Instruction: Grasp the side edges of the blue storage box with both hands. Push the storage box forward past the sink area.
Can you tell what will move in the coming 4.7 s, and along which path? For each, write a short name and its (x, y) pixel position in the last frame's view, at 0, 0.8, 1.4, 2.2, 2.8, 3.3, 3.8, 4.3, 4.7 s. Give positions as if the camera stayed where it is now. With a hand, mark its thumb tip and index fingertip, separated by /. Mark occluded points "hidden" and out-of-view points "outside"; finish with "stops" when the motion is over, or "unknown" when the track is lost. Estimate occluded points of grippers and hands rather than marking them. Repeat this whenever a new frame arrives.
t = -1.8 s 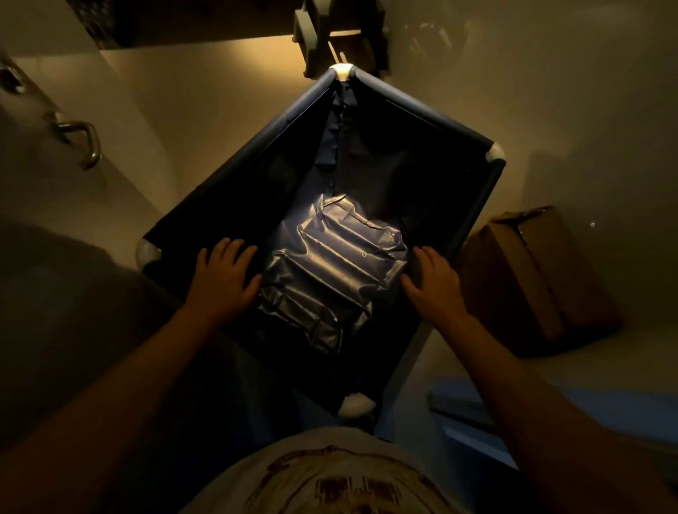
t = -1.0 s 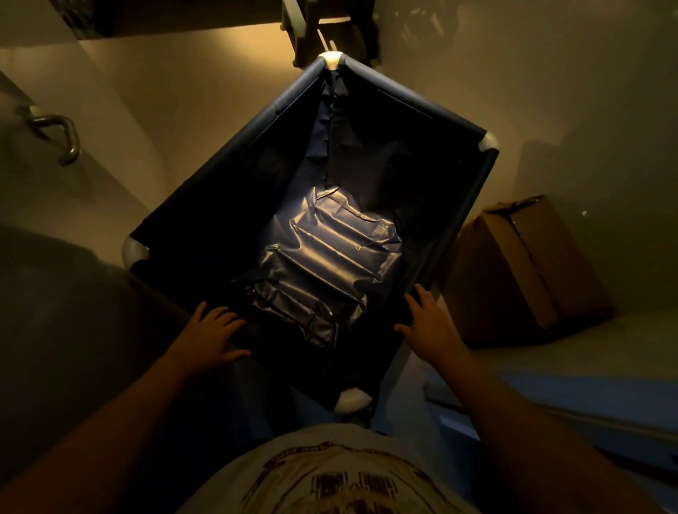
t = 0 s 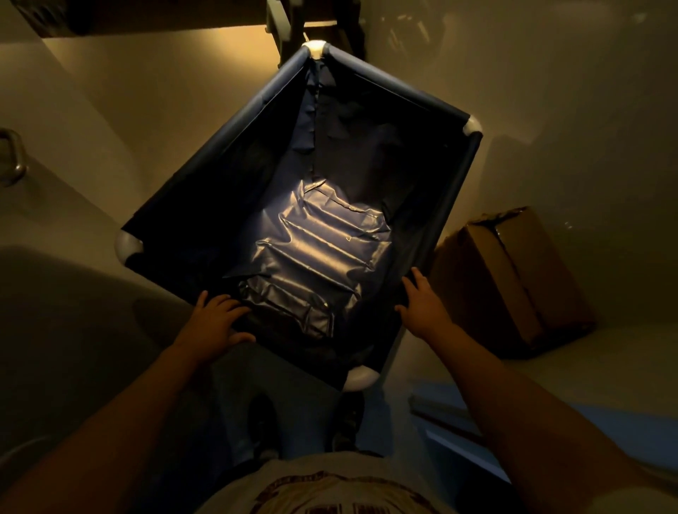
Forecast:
blue fabric storage box with white corners: (310, 214) (313, 198) (328, 190) (329, 147) (332, 121) (351, 96) (360, 73) (350, 54) (335, 28)
left hand: (254, 338)/(249, 309) (250, 308)/(253, 281) (238, 292)/(240, 275) (253, 251)/(265, 241) (249, 216)/(259, 209) (268, 189)/(276, 181) (296, 165)/(295, 163) (308, 150)/(307, 152) (317, 132)/(312, 136)
right hand: (398, 307)/(405, 275) (341, 338)/(355, 306) (330, 349)/(326, 328) (359, 291)/(357, 281) (364, 259)/(371, 238) (382, 216)/(381, 209) (407, 183)/(401, 173) (417, 147)/(411, 140) (408, 107)/(411, 110)

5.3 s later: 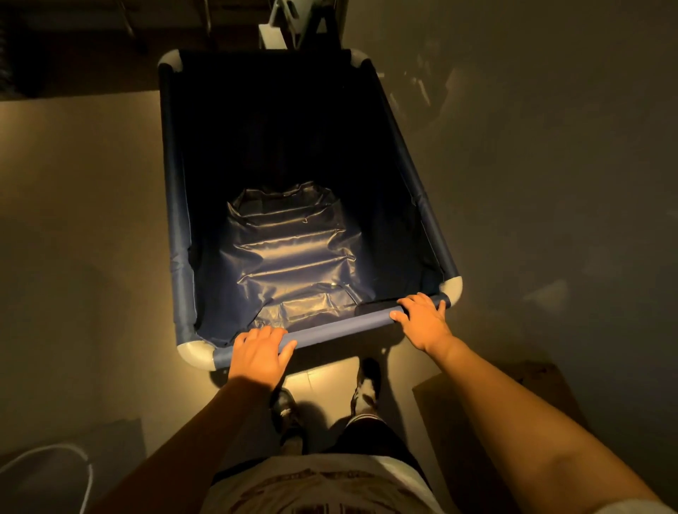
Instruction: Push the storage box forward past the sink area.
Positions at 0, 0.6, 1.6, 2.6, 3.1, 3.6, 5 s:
blue fabric storage box with white corners: (295, 201) (291, 176) (246, 138) (146, 71) (106, 36) (83, 19) outside
left hand: (292, 341)/(281, 335) (295, 305)/(283, 308) (289, 260)/(278, 268) (222, 182)/(214, 186) (175, 151)/(169, 154) (154, 133)/(139, 138) (75, 104)/(68, 108)
right hand: (399, 309)/(402, 299) (395, 260)/(395, 255) (373, 184)/(365, 178) (292, 103)/(280, 104) (246, 74)/(233, 73) (222, 56)/(221, 62) (157, 28)/(154, 35)

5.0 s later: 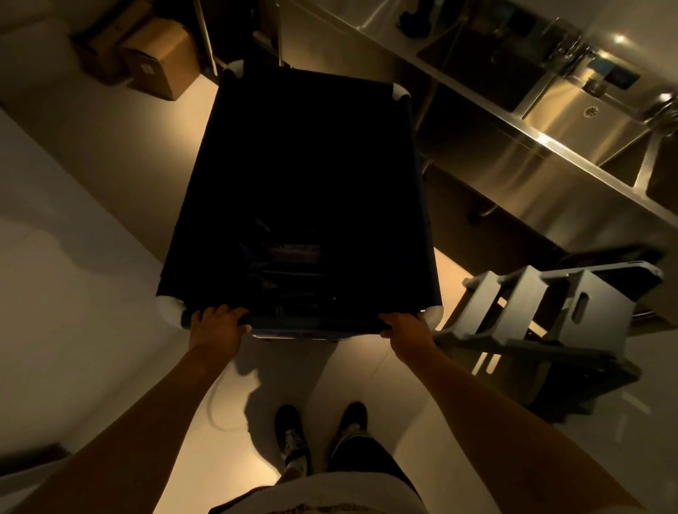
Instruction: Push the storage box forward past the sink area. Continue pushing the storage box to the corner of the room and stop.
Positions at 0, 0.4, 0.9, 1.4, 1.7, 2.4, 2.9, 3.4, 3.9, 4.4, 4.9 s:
blue fabric storage box with white corners: (306, 207) (304, 188) (296, 154) (279, 130) (260, 114) (213, 75) (183, 48) (153, 19) (132, 4) outside outside
left hand: (246, 324)/(244, 312) (256, 307)/(251, 291) (266, 278)/(258, 261) (268, 250)/(265, 237) (263, 226)/(260, 221) (241, 176)/(236, 176) (218, 146)/(213, 148) (190, 112)/(187, 115) (170, 98)/(165, 102) (143, 85)/(141, 90) (120, 71)/(120, 75)
right hand: (388, 327)/(382, 318) (391, 296)/(385, 282) (391, 241)/(382, 231) (380, 198)/(370, 192) (366, 176)/(357, 170) (329, 125)/(317, 120) (298, 93)/(287, 89) (266, 62)/(255, 62) (244, 49)/(234, 49) (230, 47)/(223, 48) (218, 49)/(212, 48)

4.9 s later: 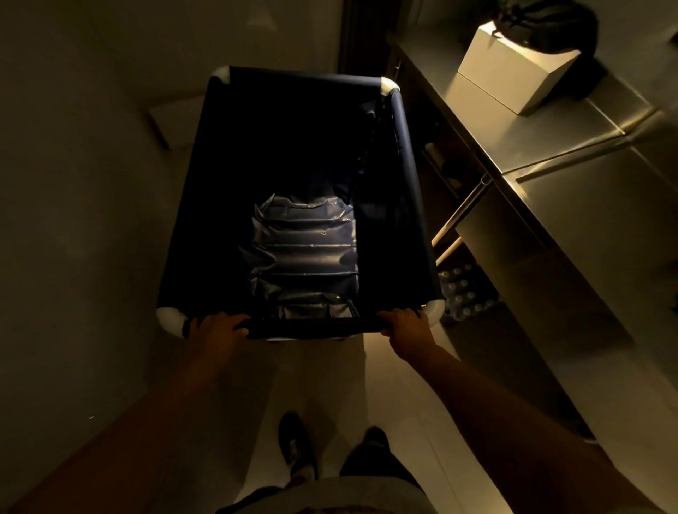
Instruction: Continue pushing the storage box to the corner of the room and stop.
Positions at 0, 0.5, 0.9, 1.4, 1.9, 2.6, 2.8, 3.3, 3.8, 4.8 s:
blue fabric storage box with white corners: (303, 209) (305, 214) (306, 236) (299, 287) (291, 320) (270, 324) (261, 329) (255, 333) (256, 334) (240, 272)
left hand: (247, 327)/(247, 316) (234, 322)/(237, 312) (224, 350)/(229, 337) (208, 420)/(211, 398) (202, 466)/(207, 440) (223, 491)/(222, 463) (234, 500)/(230, 475) (241, 508)/(236, 483) outside/(238, 490) (222, 432)/(210, 423)
right hand: (387, 327)/(379, 311) (375, 342)/(368, 326) (370, 379)/(364, 358) (368, 447)/(363, 418) (373, 479)/(367, 446) (392, 446)/(382, 421) (399, 437)/(388, 411) (402, 427)/(389, 405) (404, 423)/(389, 403) (359, 370)/(356, 348)

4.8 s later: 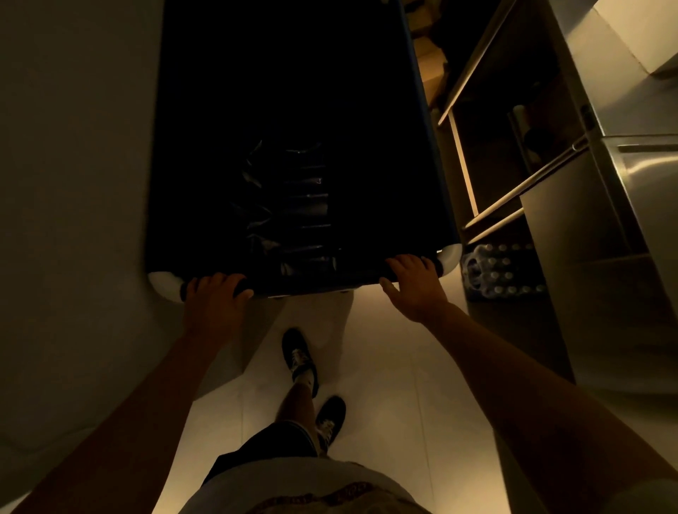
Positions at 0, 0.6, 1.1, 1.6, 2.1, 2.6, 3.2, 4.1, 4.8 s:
blue fabric storage box with white corners: (297, 146) (289, 113) (287, 83) (287, 9) outside outside outside outside outside
left hand: (245, 290)/(236, 282) (242, 240)/(232, 238) (241, 188)/(230, 189) (239, 135)/(229, 145) (241, 93)/(230, 101) (240, 54)/(229, 61) (240, 19)/(229, 28) outside/(229, 3) outside
right hand: (384, 278)/(387, 259) (377, 236)/(381, 219) (369, 188)/(372, 178) (359, 137)/(363, 133) (354, 96)/(358, 95) (349, 58)/(353, 57) (344, 21)/(347, 22) (340, 4)/(343, 4) outside

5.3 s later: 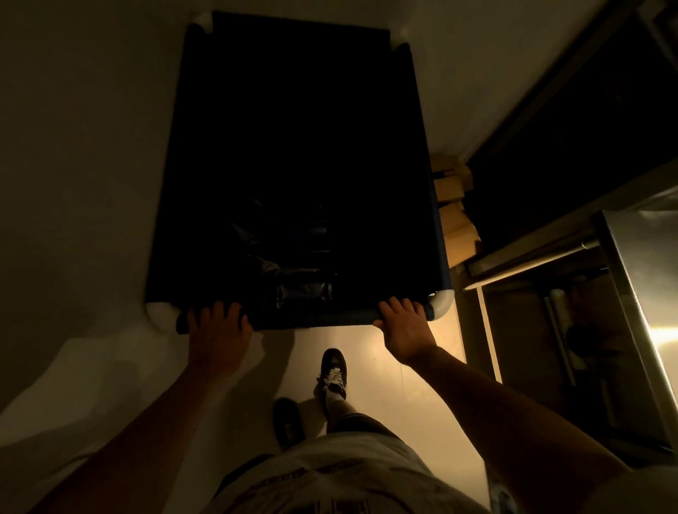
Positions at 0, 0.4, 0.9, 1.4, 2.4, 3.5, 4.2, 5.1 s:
blue fabric storage box with white corners: (298, 178) (294, 189) (304, 185) (315, 183) (304, 188) (303, 182) (301, 178) (296, 178)
left hand: (241, 322)/(231, 319) (281, 329)/(280, 311) (283, 329)/(286, 308) (279, 330)/(285, 309) (283, 324)/(288, 304) (290, 323)/(287, 308) (299, 319)/(289, 317) (297, 324)/(287, 313)
right hand: (377, 320)/(378, 305) (377, 321)/(381, 302) (424, 321)/(414, 303) (422, 316)/(408, 303) stops

